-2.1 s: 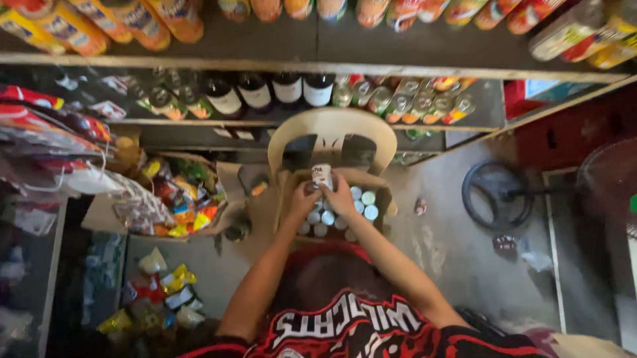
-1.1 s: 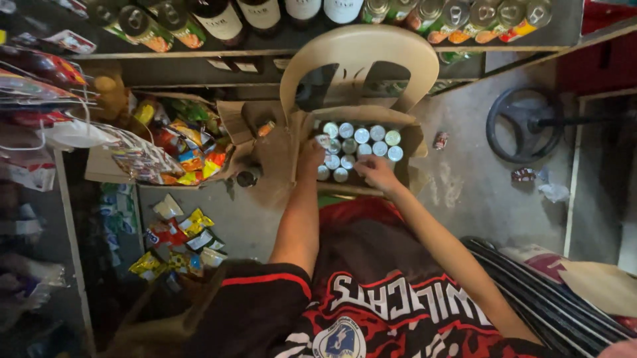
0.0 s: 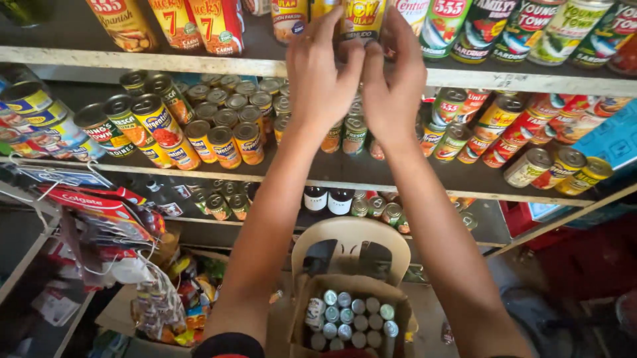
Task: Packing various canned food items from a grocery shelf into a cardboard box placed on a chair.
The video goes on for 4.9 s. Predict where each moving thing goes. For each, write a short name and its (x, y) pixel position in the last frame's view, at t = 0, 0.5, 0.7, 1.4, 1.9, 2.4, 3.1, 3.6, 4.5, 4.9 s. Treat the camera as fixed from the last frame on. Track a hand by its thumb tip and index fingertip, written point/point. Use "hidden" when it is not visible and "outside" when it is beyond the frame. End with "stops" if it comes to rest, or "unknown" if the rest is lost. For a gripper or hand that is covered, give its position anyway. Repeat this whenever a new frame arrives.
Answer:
yellow Wow Ulam menudo can: (362, 18) (367, 13) (381, 34) (348, 264) (347, 308) (348, 302) (359, 307) stops
red Young's Town sardine can: hidden hidden hidden hidden hidden hidden hidden outside outside (415, 110)
left hand: (355, 41)/outside (353, 24)/(349, 9) (355, 55)/(344, 14) (342, 274)/(344, 261) (354, 300)/(351, 299) (346, 299)/(356, 301) (401, 159)/(405, 128) outside (436, 18)/outside (412, 145)/(390, 101)
right hand: (376, 46)/(397, 12) (374, 26)/outside (373, 50)/(400, 12) (349, 273)/(355, 262) (346, 321)/(348, 312) (341, 316)/(338, 304) (398, 154)/(414, 129) outside (437, 21)/outside (415, 144)/(439, 119)

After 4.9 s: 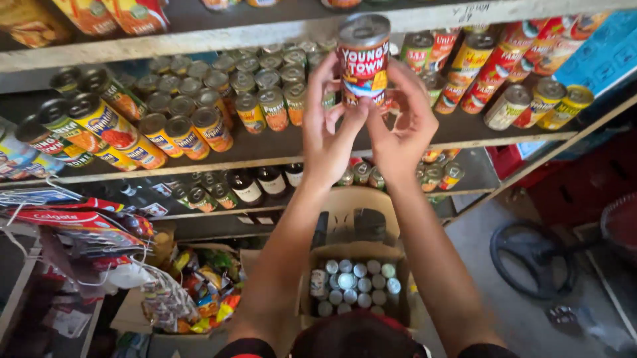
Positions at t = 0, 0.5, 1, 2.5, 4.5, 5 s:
red Young's Town sardine can: (363, 62) (362, 172) (354, 243) (342, 297) hidden hidden
left hand: (366, 103)/(334, 56) (359, 191)/(349, 167) (355, 253)/(351, 241) (338, 283)/(346, 282) unknown
right hand: (370, 102)/(392, 68) (362, 194)/(376, 178) (355, 257)/(362, 245) (339, 304)/(337, 294) outside outside

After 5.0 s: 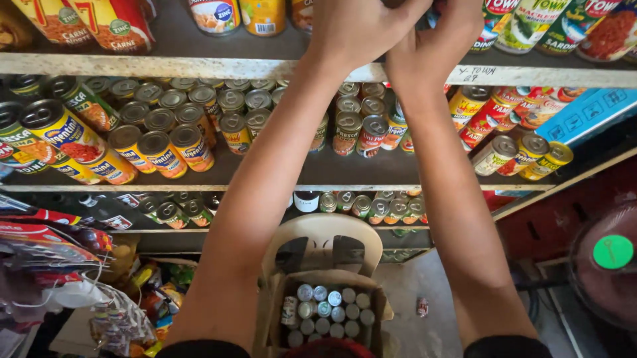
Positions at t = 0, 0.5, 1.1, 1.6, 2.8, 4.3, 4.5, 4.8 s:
green Young's Town sardine can: (422, 14) (418, 36) (368, 176) (350, 261) (340, 313) hidden hidden hidden
right hand: outside (382, 40)/(425, 18) (355, 203)/(378, 188) (347, 280)/(356, 264) (342, 323)/(343, 311) (489, 27)/outside outside outside

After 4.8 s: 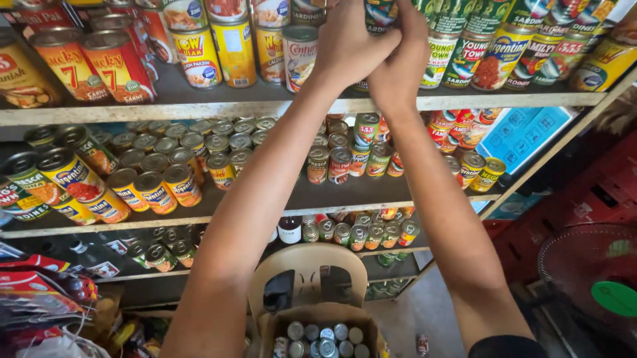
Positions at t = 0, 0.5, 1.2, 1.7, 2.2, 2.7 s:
green Young's Town sardine can: (381, 14) (379, 42) (360, 212) (345, 319) (358, 350) (353, 357)
left hand: (395, 33)/(375, 0) (389, 77)/(367, 17) (366, 248)/(341, 200) (356, 331)/(350, 323) (351, 356)/(355, 356) outside
right hand: (377, 32)/outside (361, 64)/(404, 25) (350, 228)/(373, 209) (340, 322)/(349, 307) outside/(361, 343) (356, 357)/(352, 350)

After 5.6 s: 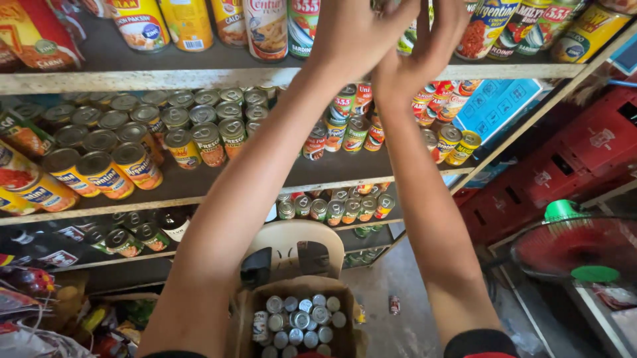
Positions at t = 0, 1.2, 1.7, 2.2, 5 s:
green Young's Town sardine can: (408, 30) (300, 288) (300, 326) (299, 340) hidden
left hand: (414, 5)/(393, 9) (294, 283)/(297, 284) (302, 317)/(299, 322) (307, 329)/(302, 324) unknown
right hand: (388, 14)/outside (293, 303)/(301, 278) (293, 338)/(296, 316) (290, 356)/(291, 339) (413, 68)/(465, 40)

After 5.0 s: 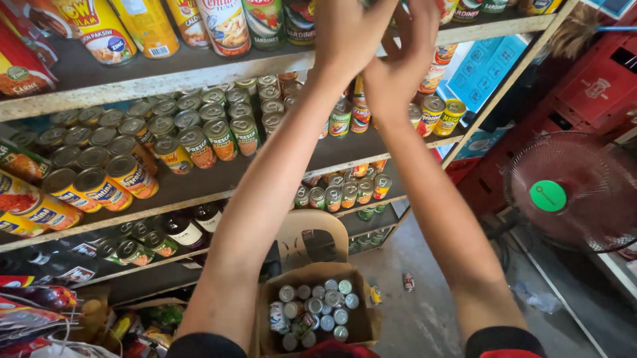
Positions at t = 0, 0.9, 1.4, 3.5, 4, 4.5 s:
green Young's Town sardine can: (396, 20) (318, 263) (316, 311) hidden hidden hidden
right hand: (355, 31)/outside (314, 273)/(321, 257) (310, 323)/(309, 304) unknown

